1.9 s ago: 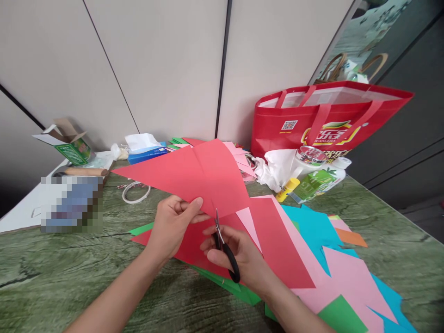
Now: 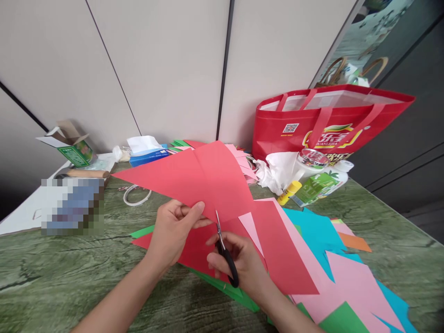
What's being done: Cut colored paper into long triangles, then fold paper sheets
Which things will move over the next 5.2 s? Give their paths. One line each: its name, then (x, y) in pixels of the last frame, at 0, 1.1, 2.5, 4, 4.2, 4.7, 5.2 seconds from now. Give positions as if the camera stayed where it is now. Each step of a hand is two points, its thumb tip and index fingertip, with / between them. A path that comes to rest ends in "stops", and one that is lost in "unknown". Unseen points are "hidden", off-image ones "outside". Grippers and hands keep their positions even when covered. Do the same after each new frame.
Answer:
red paper folded into a triangle: (194, 179) (200, 184) (197, 177) (182, 171) stops
left hand: (208, 206)/(199, 209) (215, 212)/(207, 219) (215, 213)/(205, 214) (208, 212)/(203, 196) (209, 213)/(202, 196) (212, 217)/(204, 200) (213, 217)/(206, 202)
right hand: (205, 261)/(209, 249) (210, 266)/(215, 252) (209, 264)/(217, 253) (209, 261)/(215, 248) (209, 263)/(217, 252) (211, 262)/(216, 249) (210, 261)/(215, 248)

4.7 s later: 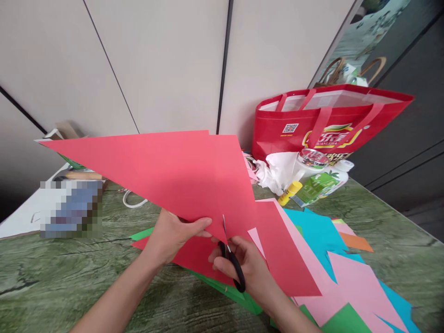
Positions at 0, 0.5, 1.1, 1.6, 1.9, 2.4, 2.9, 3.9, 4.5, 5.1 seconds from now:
red paper folded into a triangle: (180, 174) (181, 173) (181, 175) (183, 176) (184, 177) (184, 178) (184, 178) (166, 169) (186, 180) (193, 186)
left hand: (213, 219)/(205, 201) (214, 219)/(207, 203) (214, 219)/(207, 201) (214, 219)/(208, 202) (217, 222)/(210, 207) (217, 223)/(211, 206) (218, 222)/(211, 207) (197, 201)/(192, 188) (202, 205)/(202, 197) (215, 213)/(213, 207)
right hand: (212, 265)/(217, 251) (212, 263)/(217, 250) (209, 263)/(218, 255) (212, 268)/(220, 249) (214, 263)/(221, 257) (213, 261)/(218, 255) (212, 259)/(219, 261) (217, 263)/(218, 239) (215, 272)/(211, 235) (216, 271)/(220, 246)

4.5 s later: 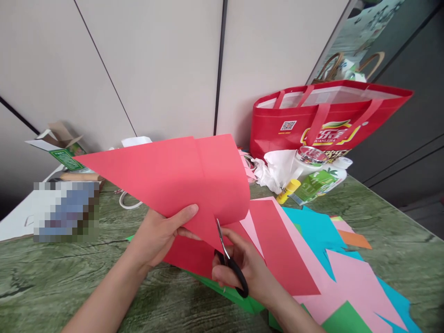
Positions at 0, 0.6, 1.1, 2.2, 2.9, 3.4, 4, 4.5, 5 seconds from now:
black-handled scissors: (228, 259) (236, 258) (235, 257) (239, 260) (239, 256) (239, 255) (238, 254) stops
red paper folded into a triangle: (182, 180) (188, 186) (187, 185) (193, 186) (187, 188) (187, 189) (187, 190) (189, 190) (195, 196)
left hand: (198, 206)/(198, 198) (212, 215)/(210, 208) (212, 216)/(208, 208) (209, 212)/(206, 206) (211, 216)/(207, 210) (213, 216)/(207, 207) (212, 217)/(209, 210) (208, 217)/(206, 207) (211, 218)/(207, 206)
right hand: (212, 275)/(209, 236) (213, 274)/(217, 247) (212, 271)/(217, 249) (215, 255)/(217, 250) (213, 267)/(220, 243) (213, 267)/(218, 241) (218, 252)/(218, 246) (212, 261)/(222, 240) (214, 255)/(221, 236)

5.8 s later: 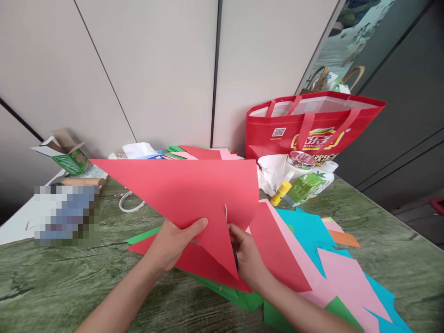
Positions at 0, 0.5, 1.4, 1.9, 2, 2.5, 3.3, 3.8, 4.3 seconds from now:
black-handled scissors: (232, 248) (220, 243) (226, 260) (226, 259) (226, 259) (228, 259) (230, 260) stops
red paper folded into a triangle: (191, 197) (177, 205) (178, 221) (178, 222) (178, 223) (180, 223) (187, 222) (181, 219) (184, 222)
left hand: (206, 218)/(204, 207) (193, 222)/(189, 211) (196, 245)/(193, 234) (196, 244)/(193, 235) (195, 244)/(193, 236) (199, 244)/(195, 241) (200, 244)/(196, 230) (191, 235)/(186, 217) (192, 234)/(185, 214)
right hand: (210, 250)/(214, 234) (201, 249)/(203, 237) (205, 272)/(208, 248) (207, 270)/(208, 252) (206, 272)/(209, 253) (207, 272)/(209, 247) (209, 268)/(212, 251) stops

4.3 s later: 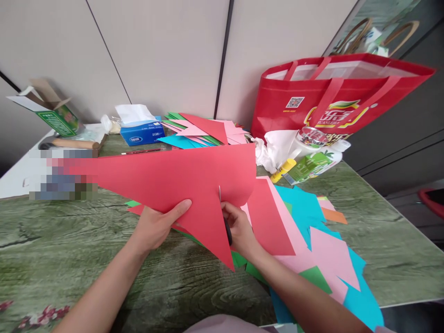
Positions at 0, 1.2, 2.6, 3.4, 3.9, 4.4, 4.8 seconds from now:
black-handled scissors: (226, 223) (227, 223) (228, 221) (231, 218) (232, 216) (234, 221) (236, 207)
red paper folded into a triangle: (180, 188) (183, 191) (185, 194) (193, 201) (192, 201) (192, 195) (198, 216)
left hand: (188, 199)/(181, 180) (191, 202)/(184, 182) (192, 205)/(187, 184) (196, 210)/(193, 192) (196, 209)/(192, 189) (181, 201)/(178, 184) (185, 200)/(184, 191)
right hand: (206, 227)/(210, 214) (206, 225)/(212, 213) (209, 222)/(215, 213) (213, 218)/(219, 209) (214, 217)/(217, 210) (214, 216)/(219, 212) (218, 212)/(223, 202)

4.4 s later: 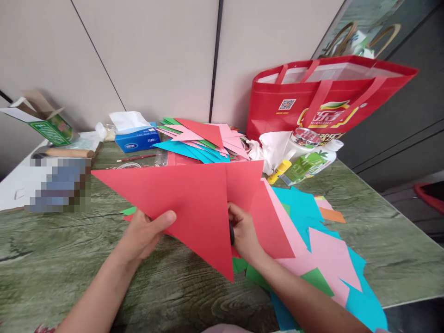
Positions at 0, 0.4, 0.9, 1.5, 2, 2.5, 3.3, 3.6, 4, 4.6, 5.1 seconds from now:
black-handled scissors: (231, 227) (233, 212) (232, 208) (230, 218) (232, 218) (231, 218) (234, 218) (234, 217) (235, 216) (220, 220) (244, 204)
red paper folded into a triangle: (187, 202) (195, 223) (196, 221) (193, 224) (196, 229) (195, 231) (197, 230) (197, 232) (196, 231) (177, 164) (208, 127)
red paper offcut strip: hidden hidden hidden hidden hidden hidden hidden (257, 197) (257, 197) (245, 199) (263, 206)
left hand: (176, 209)/(173, 191) (181, 207)/(180, 198) (182, 209)/(179, 196) (180, 214)/(175, 197) (183, 218)/(180, 203) (181, 219)/(177, 203) (182, 220)/(179, 203) (183, 222)/(180, 206) (183, 221)/(180, 208) (162, 149)/(166, 151) (192, 137)/(189, 133)
right hand: (211, 223)/(216, 218) (215, 218)/(219, 208) (213, 219)/(220, 208) (210, 223)/(214, 212) (214, 220)/(217, 206) (213, 222)/(217, 207) (213, 219)/(219, 214) (215, 218)/(220, 211) (217, 215)/(224, 215) (209, 217)/(220, 189) (235, 198)/(248, 182)

